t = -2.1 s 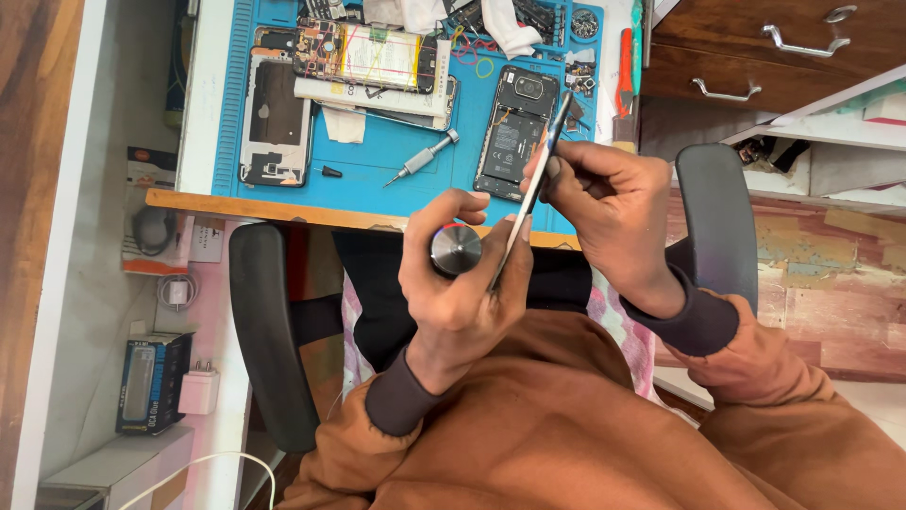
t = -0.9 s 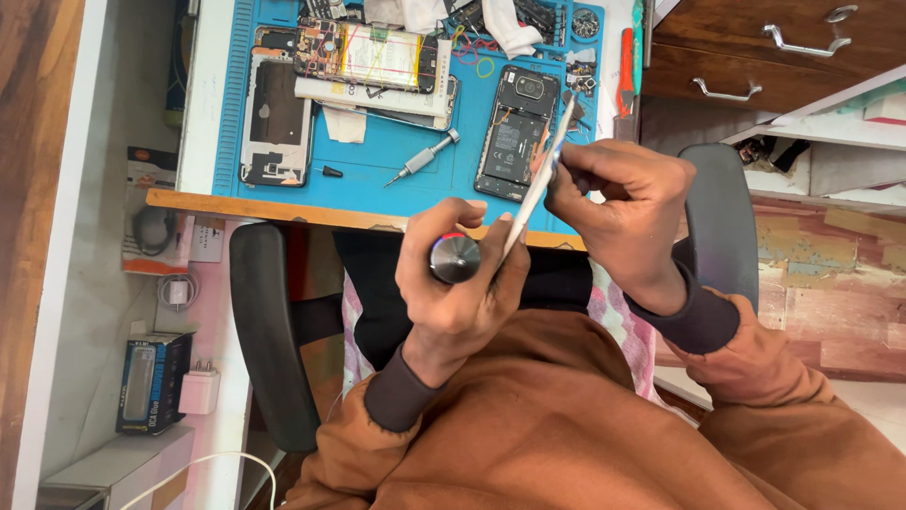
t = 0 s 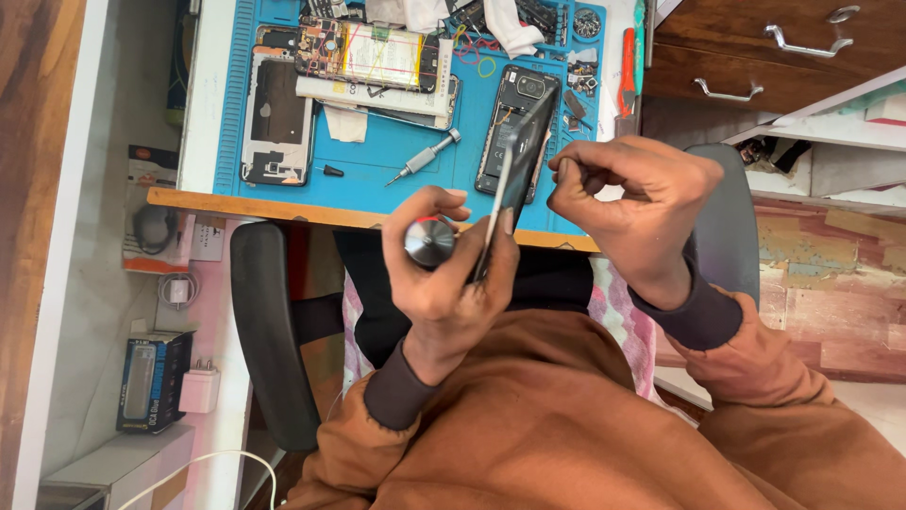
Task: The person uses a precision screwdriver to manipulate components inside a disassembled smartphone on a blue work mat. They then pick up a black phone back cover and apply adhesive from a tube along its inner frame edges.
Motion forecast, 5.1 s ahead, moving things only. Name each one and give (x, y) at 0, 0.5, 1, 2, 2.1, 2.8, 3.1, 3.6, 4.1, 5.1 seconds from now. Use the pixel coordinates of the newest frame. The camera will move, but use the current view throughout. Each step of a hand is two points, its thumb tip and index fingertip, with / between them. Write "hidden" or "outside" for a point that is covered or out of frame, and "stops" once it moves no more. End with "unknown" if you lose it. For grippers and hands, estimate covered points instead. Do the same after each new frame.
black phone back cover: (515, 177) (533, 202) (486, 195) (505, 214) (508, 211) (507, 230) stops
red and blue adhesive tube: (430, 241) (432, 220) (492, 134) (642, 191) (641, 201) (581, 281) (588, 279) (576, 289) (589, 280) (585, 292)
left hand: (502, 218)/(496, 216) (513, 226)/(501, 236) (467, 228)/(472, 242) (510, 275)/(472, 122) (517, 264)/(474, 115) (530, 235)/(493, 125) (527, 234)/(495, 129) (528, 236)/(509, 140) (527, 233)/(519, 145) (528, 238)/(515, 136)
right hand: (565, 160)/(568, 152) (504, 230)/(483, 202) (540, 201)/(520, 173) (721, 178)/(625, 159) (717, 203)/(624, 160) (619, 316)/(568, 217) (621, 313)/(573, 215) (623, 314)/(571, 225) stops

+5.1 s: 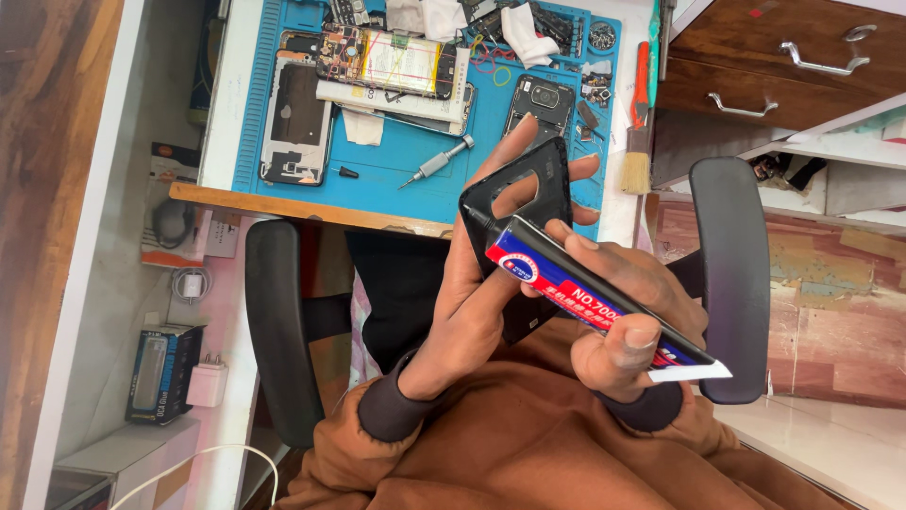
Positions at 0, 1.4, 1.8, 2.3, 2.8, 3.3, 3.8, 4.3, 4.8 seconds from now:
black phone back cover: (524, 237) (520, 255) (522, 266) (518, 270) (515, 272) (518, 278) (521, 276) (518, 274) (515, 268)
red and blue adhesive tube: (597, 299) (609, 291) (622, 283) (620, 281) (626, 272) (659, 263) (656, 270) stops
left hand: (543, 243)/(534, 143) (532, 258)/(549, 162) (521, 278)/(554, 151) (507, 287)/(550, 171) (501, 307)/(554, 170) (516, 291)/(548, 150) (450, 209)/(551, 164) (462, 206)/(547, 158) (458, 209)/(540, 156)
right hand: (638, 322)/(586, 232) (651, 311)/(585, 237) (663, 303)/(592, 226) (655, 293)/(586, 228) (660, 285)/(591, 227) (699, 276)/(628, 211) (694, 289)/(635, 214) (688, 292)/(629, 222) (690, 284)/(641, 215)

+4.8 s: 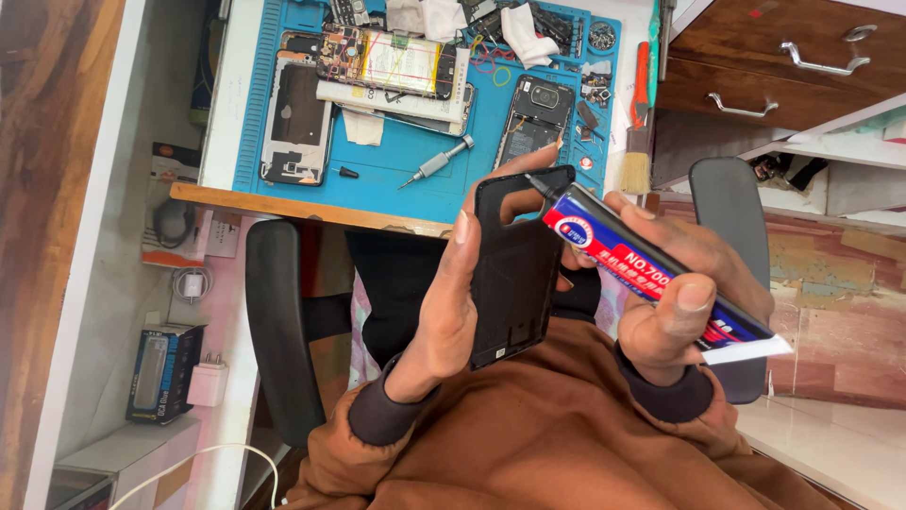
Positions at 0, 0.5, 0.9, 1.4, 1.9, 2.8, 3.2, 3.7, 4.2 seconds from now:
red and blue adhesive tube: (654, 271) (652, 269) (661, 269) (670, 266) (669, 267) (680, 267) (682, 274) (683, 276) (682, 286)
left hand: (460, 207)/(541, 154) (455, 209)/(541, 150) (453, 209)/(539, 157) (451, 211)/(535, 157) (454, 214)/(541, 166) (447, 216)/(543, 156) (446, 212)/(537, 154) stops
right hand: (692, 282)/(643, 213) (692, 279)/(643, 211) (703, 275)/(652, 209) (711, 276)/(658, 212) (709, 276)/(658, 213) (717, 271)/(665, 211) (713, 264)/(661, 208) (711, 267)/(659, 212) (712, 270)/(655, 220)

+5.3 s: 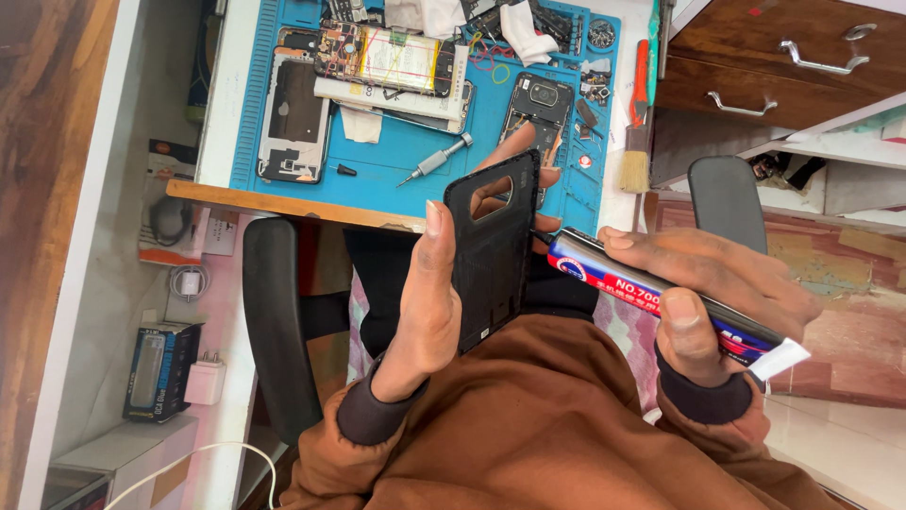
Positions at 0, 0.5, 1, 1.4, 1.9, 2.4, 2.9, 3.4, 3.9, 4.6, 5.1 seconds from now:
black phone back cover: (493, 251) (487, 245) (479, 241) (474, 237) (462, 227) (458, 225) (451, 219) (443, 211) (434, 198) (405, 124) (397, 113)
red and blue adhesive tube: (668, 300) (665, 299) (656, 296) (646, 305) (635, 280) (629, 286) (631, 286) (630, 283) (599, 269) (547, 218) (538, 212)
left hand: (422, 200)/(521, 134) (415, 193)/(517, 132) (407, 190)/(508, 123) (397, 181)/(496, 115) (379, 159)/(471, 104) (371, 154)/(460, 99) (359, 150)/(450, 89) (343, 145)/(436, 80) (340, 133)/(426, 74) (323, 54)/(400, 5) (314, 46)/outside
right hand: (677, 287)/(635, 243) (671, 289)/(628, 239) (656, 285)/(613, 237) (645, 291)/(609, 245) (633, 275)/(601, 238) (630, 278)/(599, 240) (632, 276)/(603, 247) (629, 276)/(599, 242) (603, 249)/(571, 226) (550, 194)/(526, 176) (544, 195)/(521, 176)

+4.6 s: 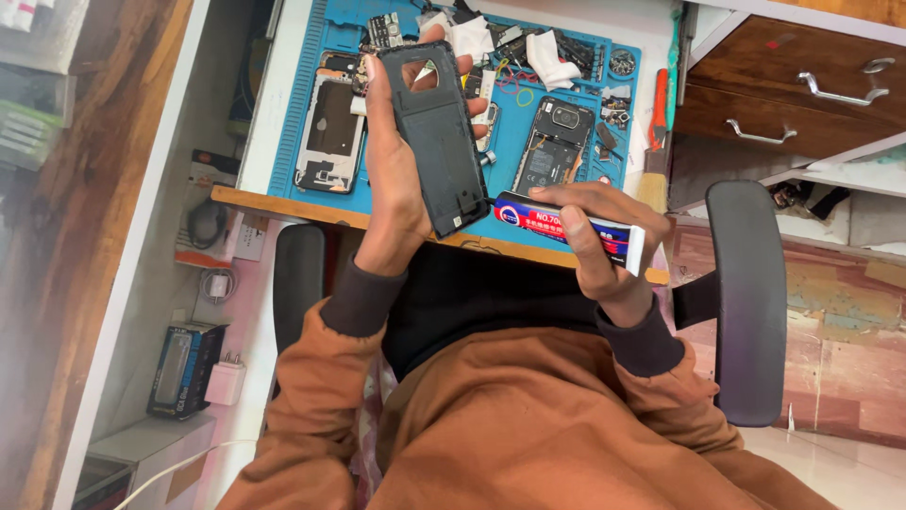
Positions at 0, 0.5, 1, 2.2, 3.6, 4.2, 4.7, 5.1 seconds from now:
black phone back cover: (435, 137) (427, 127) (421, 125) (405, 130) (409, 133) (417, 137) (416, 137) (427, 140)
red and blue adhesive tube: (566, 229) (558, 224) (562, 245) (560, 272) (546, 285) stops
left hand: (365, 72)/(436, 30) (357, 65)/(431, 22) (340, 70)/(419, 24) (303, 102)/(379, 30) (303, 115)/(370, 37) (309, 112)/(381, 38) (309, 112)/(381, 39) (323, 115)/(399, 42)
right hand: (570, 206)/(547, 189) (564, 208)/(542, 189) (568, 229)/(543, 206) (578, 260)/(542, 229) (559, 278)/(524, 248) stops

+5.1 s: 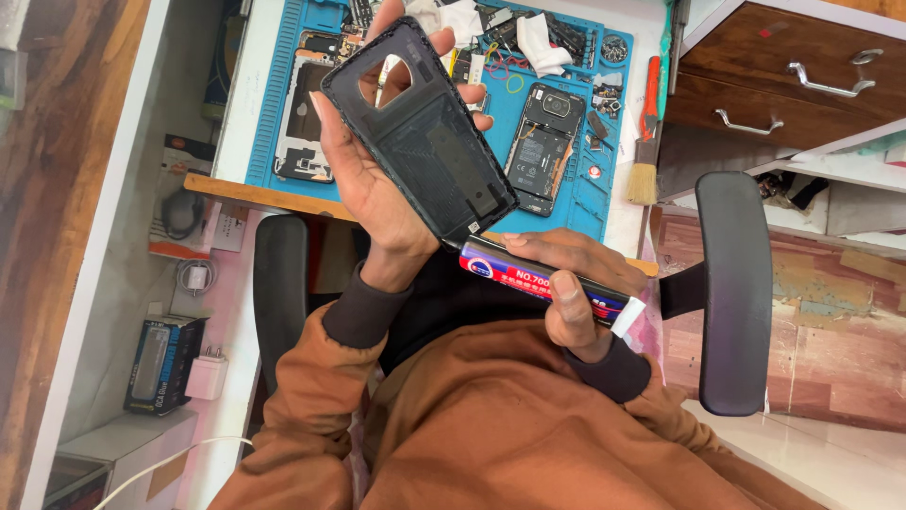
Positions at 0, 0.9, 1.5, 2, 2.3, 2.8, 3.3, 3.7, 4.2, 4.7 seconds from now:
black phone back cover: (419, 133) (440, 144) (441, 145) (452, 155) (454, 157) (456, 158) (456, 158) (455, 160) (455, 164) (468, 171)
red and blue adhesive tube: (546, 280) (549, 277) (556, 283) (553, 272) (556, 275) (554, 264) (547, 256) (545, 256) (536, 240) (543, 240)
left hand: (309, 105)/(389, 28) (331, 113)/(424, 37) (336, 113)/(426, 39) (348, 116)/(443, 44) (354, 117)/(447, 47) (362, 120)/(454, 51) (364, 120)/(454, 54) (366, 119)/(455, 57) (371, 117)/(460, 60) (383, 120)/(483, 69)
right hand: (560, 272)/(522, 241) (568, 271)/(524, 240) (570, 272)/(528, 244) (569, 262)/(525, 229) (572, 259)/(527, 232) (571, 256)/(527, 227) (564, 243)/(522, 217) (559, 244)/(518, 215) (553, 231)/(513, 200) (561, 233)/(521, 197)

